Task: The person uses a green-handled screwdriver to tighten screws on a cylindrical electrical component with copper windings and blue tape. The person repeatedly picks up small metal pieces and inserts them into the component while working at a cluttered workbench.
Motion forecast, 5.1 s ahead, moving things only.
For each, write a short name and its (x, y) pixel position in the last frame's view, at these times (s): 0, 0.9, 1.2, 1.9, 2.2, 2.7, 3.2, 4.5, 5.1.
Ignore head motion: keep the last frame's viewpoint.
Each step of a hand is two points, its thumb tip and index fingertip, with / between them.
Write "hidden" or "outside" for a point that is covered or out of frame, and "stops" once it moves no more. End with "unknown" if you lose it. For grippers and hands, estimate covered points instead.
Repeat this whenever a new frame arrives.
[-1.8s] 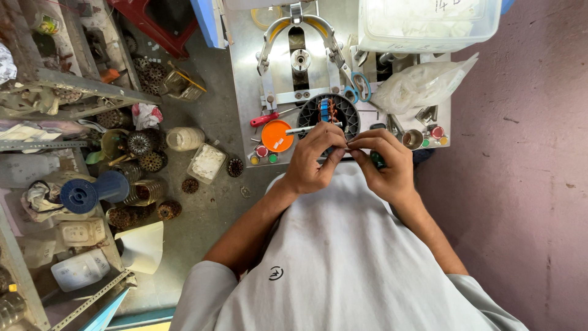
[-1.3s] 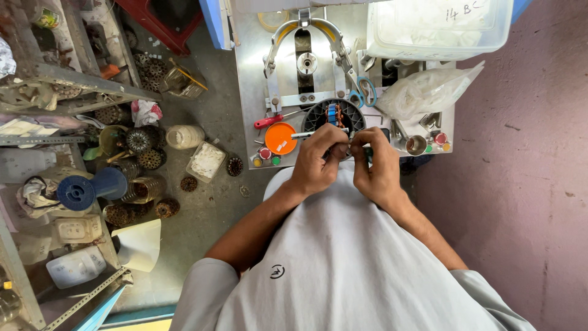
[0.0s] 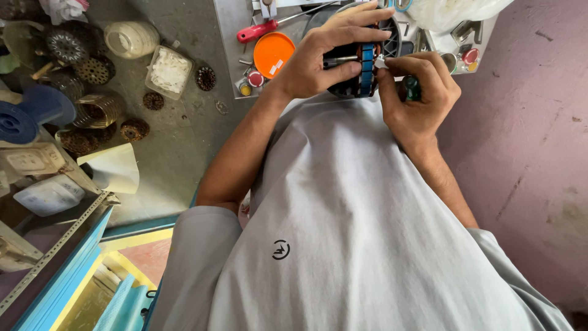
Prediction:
stator with copper windings and blue tape: (367, 66) (359, 58) (357, 57) (349, 57) (350, 58) (351, 62) (350, 64) (360, 60) (376, 61)
green-handled screwdriver: (411, 89) (417, 46) (418, 44) (420, 57) (414, 65) (409, 46) (407, 39) (455, 45) (418, 97)
left hand: (358, 70)/(384, 35) (362, 64)/(378, 37) (360, 76)/(374, 41) (355, 79)/(368, 40) (355, 76)/(367, 39) (354, 79)/(368, 40) (352, 82)/(367, 41) (369, 90)/(379, 37) (369, 69)/(385, 39)
right hand: (384, 66)/(391, 61) (377, 66)/(385, 55) (379, 65)/(387, 57) (380, 71)/(383, 60) (369, 69)/(380, 64) (375, 66)/(384, 61) (369, 65)/(382, 52) (463, 40)/(487, 24) (401, 81)/(439, 112)

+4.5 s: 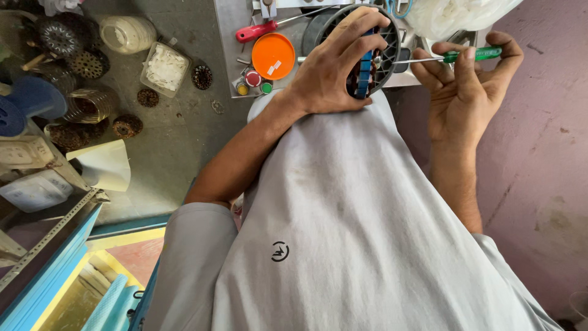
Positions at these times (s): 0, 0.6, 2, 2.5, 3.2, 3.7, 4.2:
stator with copper windings and blue tape: (366, 66) (378, 68) (382, 65) (388, 68) (398, 61) stops
green-handled screwdriver: (458, 56) (422, 106) (498, 22) (486, 46) (462, 95) (450, 91) (442, 86)
small white insert piece: hidden hidden hidden hidden (429, 63) (415, 74) (407, 70)
left hand: (371, 96)/(385, 45) (373, 76)/(390, 47) (371, 67)/(391, 10) (380, 59)/(399, 14) (429, 69)/(430, 53) (407, 79)/(414, 70) (403, 72)/(401, 61)
right hand: (467, 52)/(490, 37) (405, 89)/(441, 123) (495, 15)/(483, 5) outside (431, 67)/(438, 60) (418, 75)/(431, 71) (403, 76)/(421, 66)

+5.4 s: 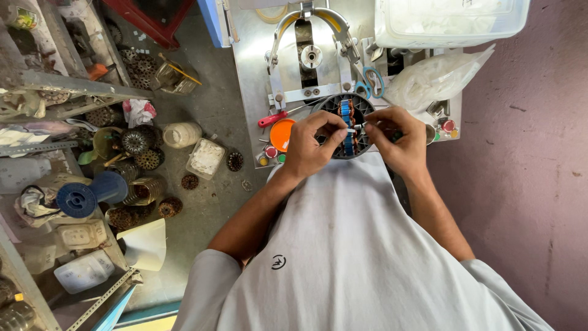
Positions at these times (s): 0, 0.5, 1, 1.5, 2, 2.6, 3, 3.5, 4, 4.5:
stator with copper windings and blue tape: (348, 125) (348, 125) (348, 125) (348, 125) (336, 130) stops
green-handled screwdriver: (397, 136) (380, 143) (390, 145) (377, 147) (372, 150) (361, 148) (378, 127) (376, 124) (376, 128) (371, 120)
left hand: (344, 131)/(342, 126) (347, 134)/(344, 128) (350, 133)/(349, 125) (346, 127)/(345, 122) (332, 133)/(346, 108) (335, 137)/(343, 118) (336, 136)/(344, 118) (335, 142)/(343, 119) (334, 141)/(341, 115) (330, 144)/(340, 114)
right hand: (364, 128)/(367, 117) (357, 132)/(360, 124) (361, 130)/(363, 125) (354, 127)/(358, 122) (349, 134)/(353, 129) (344, 135)/(345, 131) (350, 138)/(353, 128) stops

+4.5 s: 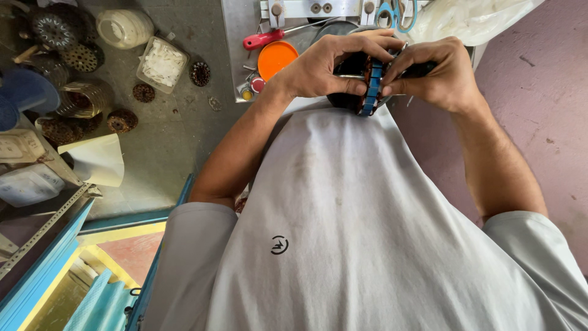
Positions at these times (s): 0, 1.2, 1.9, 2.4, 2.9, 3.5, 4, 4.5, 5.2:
stator with copper windings and blue tape: (373, 85) (374, 86) (375, 87) (373, 87) (372, 90) (371, 87) (372, 86) (387, 85) (388, 82)
green-handled screwdriver: (420, 72) (454, 77) (444, 90) (447, 92) (435, 81) (432, 73) (437, 81) (481, 90) (459, 105)
left hand: (365, 98)/(389, 61) (366, 85)/(387, 65) (364, 85)/(390, 66) (362, 86)/(387, 68) (370, 90)/(384, 68) (369, 86)/(389, 65) (359, 86)/(389, 65) (384, 122)/(414, 52) (389, 104)/(404, 60)
right hand: (386, 89)/(393, 80) (470, 72)/(485, 63) (419, 84)/(478, 81) (419, 83)/(480, 81) (413, 75)/(467, 70) (409, 72)/(469, 54) (417, 80)/(476, 65) (461, 80)/(523, 84) (430, 93)/(502, 95)

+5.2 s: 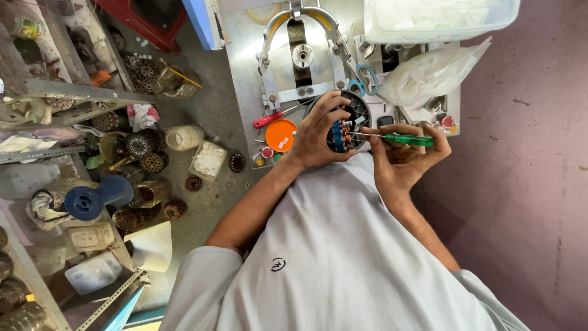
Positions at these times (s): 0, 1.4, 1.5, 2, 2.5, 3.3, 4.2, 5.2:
stator with copper windings and blue tape: (341, 131) (334, 126) (334, 127) (333, 126) (349, 123) (340, 114) stops
green-handled screwdriver: (395, 138) (377, 109) (372, 105) (417, 108) (422, 110) (430, 113) (419, 111) (428, 117)
small white insert piece: (360, 120) (360, 120) (360, 120) (360, 120) (369, 120) (384, 120) stops
left hand: (354, 149)/(348, 114) (329, 126)/(339, 109) (329, 128)/(338, 112) (326, 125)/(335, 111) (346, 117)/(342, 105) (388, 121)/(388, 117) (392, 121)/(387, 111) (390, 120)/(388, 111)
right hand: (373, 134)/(420, 124) (356, 110)/(389, 100) (355, 110)/(383, 93) (397, 95)/(404, 89) (370, 121)/(366, 119) (399, 120)/(404, 111) (396, 114)/(400, 110) (396, 120)/(403, 110)

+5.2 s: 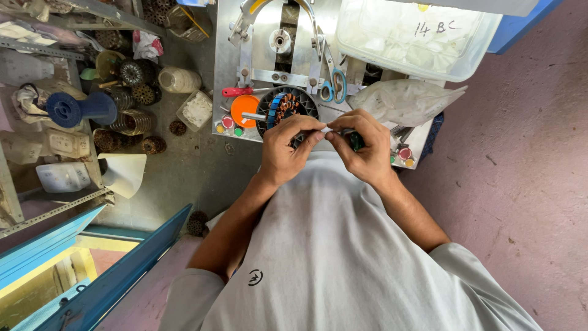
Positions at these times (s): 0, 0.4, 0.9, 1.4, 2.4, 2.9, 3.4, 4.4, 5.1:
stator with copper windings and blue tape: (280, 111) (280, 111) (280, 111) (306, 104) (300, 103) (298, 107) (295, 109) (295, 109) (299, 107)
green-handled screwdriver: (356, 141) (350, 139) (345, 141) (332, 138) (311, 129) (328, 116) (333, 109) (334, 113) (338, 122)
small white insert piece: (326, 130) (325, 127) (324, 120) (314, 114) (304, 106) hidden hidden hidden hidden
left hand: (322, 132)/(321, 123) (321, 127)/(320, 121) (318, 121)/(319, 113) (300, 115)/(310, 91) (297, 110)/(310, 94) (296, 110)/(308, 97) (291, 120)/(305, 95) (293, 120)/(305, 94) (299, 140)/(312, 83)
right hand: (328, 134)/(335, 127) (329, 127)/(335, 123) (325, 124)/(333, 117) (316, 120)/(322, 115) (306, 112)/(307, 110) (310, 118)/(314, 110) (310, 117)/(315, 113) (306, 117)/(316, 109) (331, 112)/(350, 96)

